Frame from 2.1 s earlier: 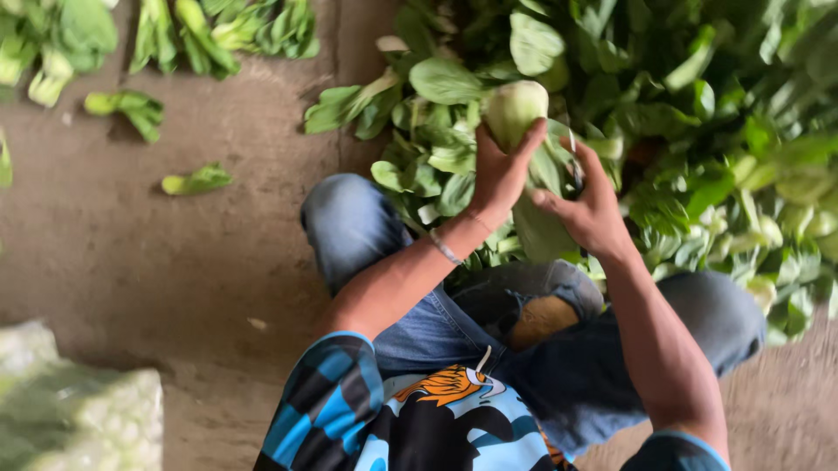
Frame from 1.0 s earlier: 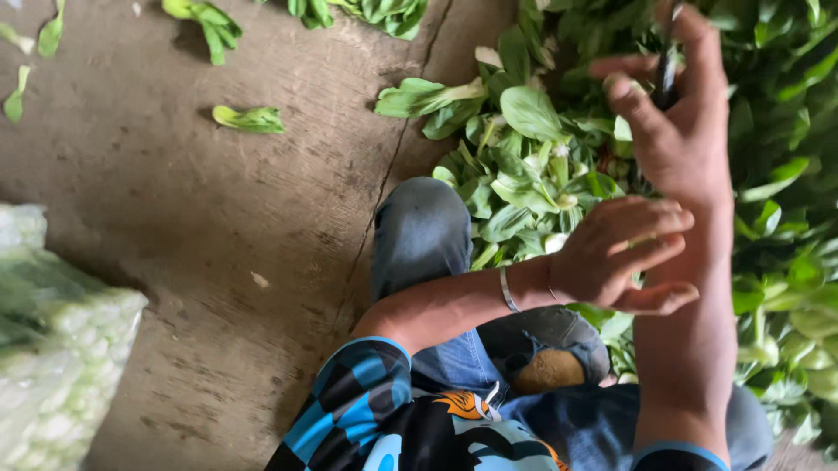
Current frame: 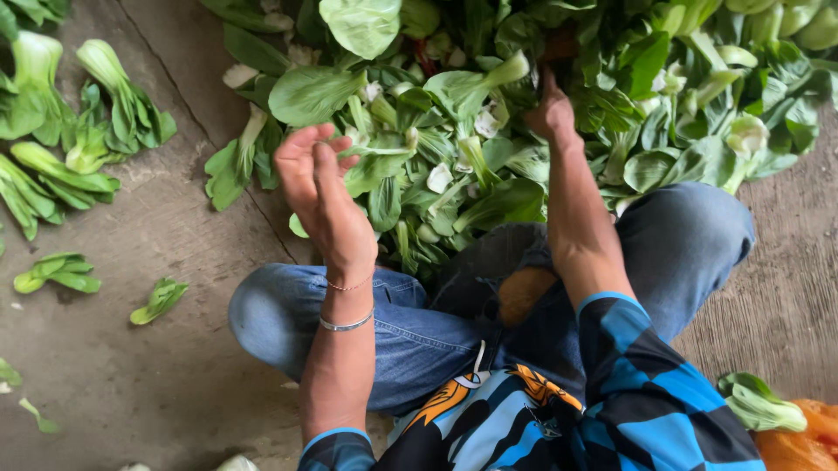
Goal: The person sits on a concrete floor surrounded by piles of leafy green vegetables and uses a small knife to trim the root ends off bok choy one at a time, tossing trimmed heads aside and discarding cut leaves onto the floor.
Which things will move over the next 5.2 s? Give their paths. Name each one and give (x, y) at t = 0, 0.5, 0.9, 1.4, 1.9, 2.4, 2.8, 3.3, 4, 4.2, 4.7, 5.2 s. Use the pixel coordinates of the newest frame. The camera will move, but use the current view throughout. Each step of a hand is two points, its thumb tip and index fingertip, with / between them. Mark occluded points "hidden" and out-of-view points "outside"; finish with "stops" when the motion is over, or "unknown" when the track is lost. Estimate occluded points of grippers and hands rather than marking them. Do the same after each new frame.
small black-handled knife: (617, 106) (598, 143) (580, 178) (546, 153) (480, 189) (474, 199) (473, 205) (481, 205) (540, 169) (550, 174) (514, 181) (551, 115)
bok choy head: hidden hidden (489, 156) (429, 145) (435, 153) (457, 159) (451, 170) (454, 185) (449, 184) (454, 174) (452, 183) (508, 161)
bok choy leaf: hidden hidden hidden hidden hidden hidden hidden hidden (497, 147) (487, 125) hidden hidden
left hand: (320, 146)/(317, 129) (417, 142)/(398, 122) (498, 215)/(479, 140) (466, 179)/(424, 107) (479, 171)/(416, 126) (485, 185)/(441, 130) (467, 186)/(425, 143) (468, 187)/(445, 159) (489, 220)/(447, 139) (481, 214)/(458, 129) (417, 149)/(449, 133) (514, 155)/(514, 134)
right hand: (513, 103)/(545, 45) (527, 124)/(556, 126) (495, 108)/(480, 109) (537, 168)/(545, 141) (498, 209)/(520, 185) (495, 218)/(514, 197) (496, 222)/(517, 204) (508, 219)/(526, 202) (575, 161)/(533, 159) (518, 228)/(513, 131) (464, 209)/(471, 149) (509, 133)/(518, 80)

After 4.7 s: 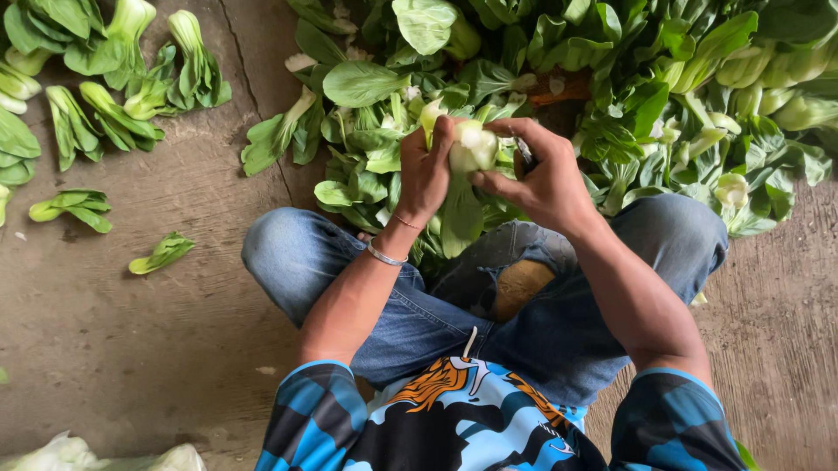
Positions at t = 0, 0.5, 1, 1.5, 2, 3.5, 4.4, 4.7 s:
small black-handled knife: (524, 157) (560, 113) (641, 77) (608, 42) hidden hidden (551, 189) (559, 210)
bok choy head: (467, 160) (518, 159) hidden hidden hidden hidden hidden hidden
bok choy head: hidden hidden hidden hidden hidden hidden (522, 95) (503, 137)
left hand: (442, 125)/(469, 127) (523, 155)/(524, 144) (103, 166)/(122, 105) (324, 70)/(313, 53) (361, 74)/(345, 53) (417, 73)/(401, 62) (480, 164)/(489, 79) (498, 174)/(499, 102)
right hand: (476, 179)/(490, 124) (523, 123)/(535, 83) (600, 80)/(632, 42) (587, 40)/(605, 36) outside (540, 55)/(599, 52) (549, 96)/(525, 130) (539, 119)/(508, 161)

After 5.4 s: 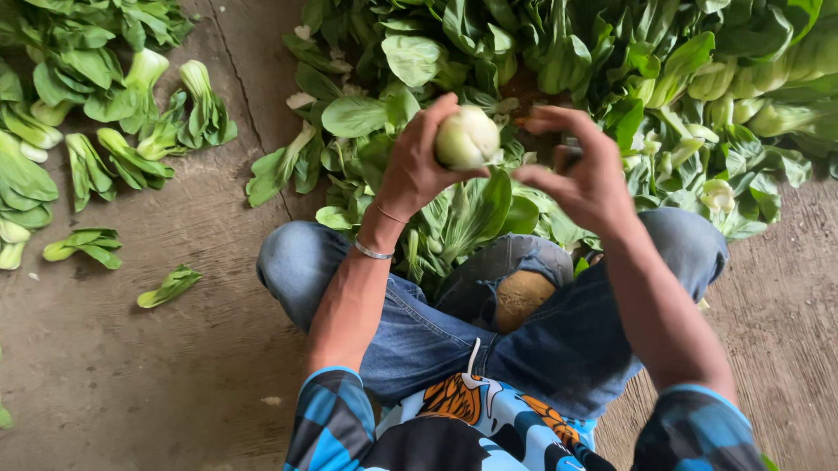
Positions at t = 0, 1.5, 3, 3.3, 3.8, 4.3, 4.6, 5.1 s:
small black-handled knife: (570, 154) (477, 170) (535, 232) (522, 155) (372, 46) (556, 117) (561, 65) hidden
bok choy head: (465, 140) (446, 136) (467, 161) (539, 204) hidden hidden hidden hidden
left hand: (483, 170)/(450, 101) (467, 178)/(448, 115) (463, 117)/(433, 104) (397, 96)/(360, 88) (485, 198)/(428, 165) (378, 117)/(395, 105) (371, 119)/(395, 114) (366, 122)/(398, 123)
right hand: (519, 173)/(540, 115) (489, 180)/(511, 157) (478, 184)/(488, 129) (528, 202)/(534, 138) (349, 85)/(347, 37) (550, 126)/(565, 124) (555, 73)/(572, 60) (546, 65)/(590, 33)

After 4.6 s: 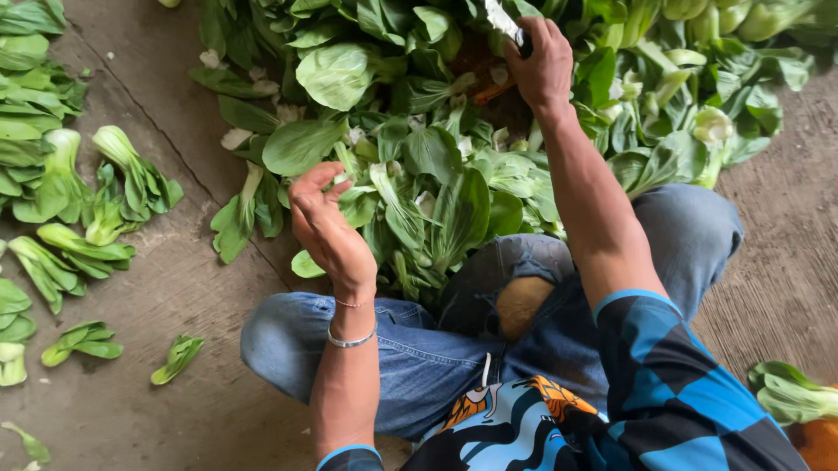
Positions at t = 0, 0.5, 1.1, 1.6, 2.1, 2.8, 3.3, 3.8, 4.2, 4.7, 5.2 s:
small black-handled knife: (508, 26) hidden hidden (581, 48) (531, 220) (519, 132) (473, 188) (491, 161) (482, 246) (487, 255) (496, 214)
large bok choy head: hidden hidden (509, 16) (509, 25) (471, 197) (305, 176) (375, 195) (437, 209) (441, 226) (441, 243) (439, 251)
left hand: (300, 199)/(329, 170) (295, 201)/(335, 177) (330, 174)/(359, 166) (445, 176)/(402, 130) (484, 253)/(484, 185) (245, 199)/(219, 164) (417, 220)/(332, 156) (389, 189)/(416, 157) (454, 270)/(444, 190) (455, 291)/(447, 204) (457, 296)/(456, 230)
right hand: (504, 38)/(520, 18) (491, 20)/outside (506, 19)/outside outside (477, 149)/(466, 176) (540, 158)/(535, 124) (492, 208)/(500, 171) (510, 188)/(520, 160) (499, 259)/(504, 223) (498, 264)/(505, 232) (503, 208)/(521, 191)

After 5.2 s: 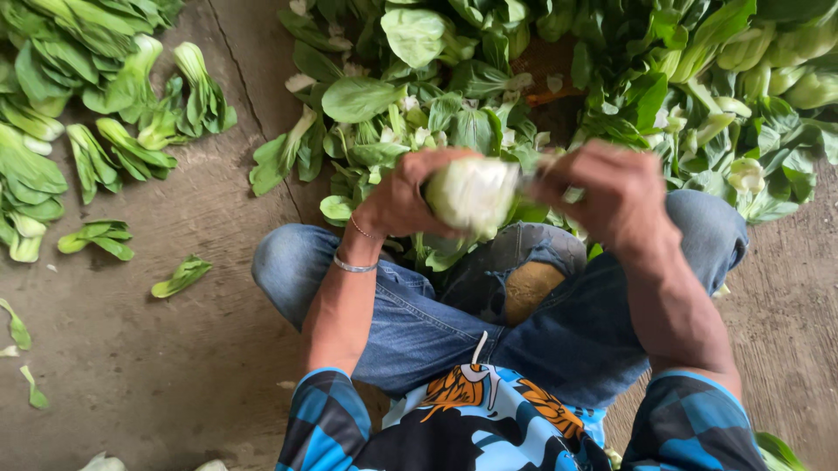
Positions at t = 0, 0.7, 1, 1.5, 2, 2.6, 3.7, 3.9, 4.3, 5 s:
small black-handled knife: (530, 177) (524, 163) (546, 148) (497, 172) (470, 162) (612, 83) (467, 177) (490, 179) (495, 123) (558, 108)
large bok choy head: (471, 194) (479, 194) (491, 209) (465, 146) (453, 141) (501, 166) hidden hidden hidden hidden
small bok choy head: hidden hidden hidden hidden hidden hidden (473, 222) (469, 201) (496, 179) (481, 162)
left hand: (476, 243)/(493, 174) (480, 239)/(496, 164) (487, 249)/(510, 176) (488, 169)/(445, 116) (482, 159)/(418, 118) (467, 128)/(451, 147) (259, 101)/(258, 90) (346, 108)/(335, 93) (507, 203)/(501, 145) (483, 167)/(498, 156)
right hand: (538, 172)/(559, 160) (495, 215)/(510, 162) (513, 173)/(517, 164) (508, 188)/(523, 154) (495, 182)/(500, 156) (626, 52)/(620, 47) (463, 216)/(494, 188) (470, 199)/(487, 182) (508, 139)/(488, 156) (554, 118)/(529, 96)

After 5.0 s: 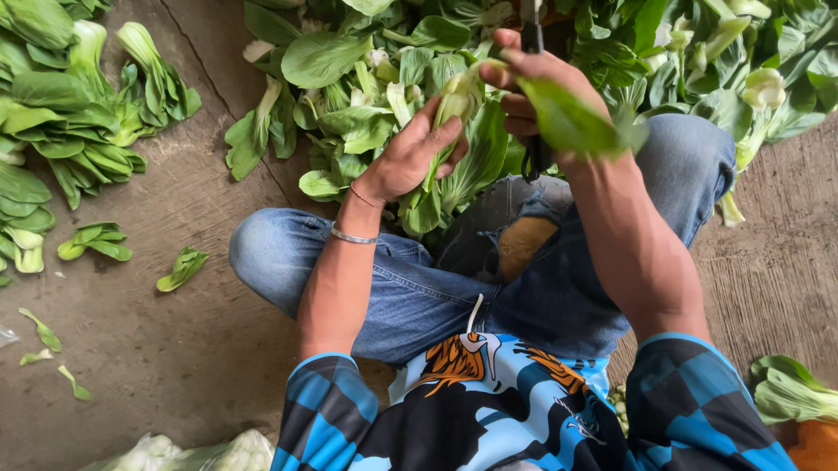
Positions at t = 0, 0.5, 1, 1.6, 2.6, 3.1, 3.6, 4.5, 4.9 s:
small black-handled knife: (532, 39) (552, 40) (470, 101) (482, 71) (483, 100) outside outside (528, 163) (557, 212)
small bok choy head: (453, 115) (422, 104) (439, 101) (423, 118) (421, 132) (413, 119) hidden hidden hidden
large bok choy head: hidden hidden hidden hidden hidden hidden hidden (439, 49) (342, 45)
left hand: (454, 120)/(472, 104) (427, 92)/(445, 95) (432, 105)/(453, 103) (412, 124)/(449, 114) (433, 150)/(410, 148) (434, 148)/(411, 117) (437, 132)/(418, 115) (347, 43)/(406, 7) (371, 63)/(274, 6)
right hand: (527, 52)/(498, 29) (534, 61)/(544, 25) (483, 109)/(496, 96) (495, 77)/(520, 93) (483, 125)/(488, 93) (475, 16)/(485, 8) outside (516, 147)/(512, 111) (534, 203)/(541, 183)

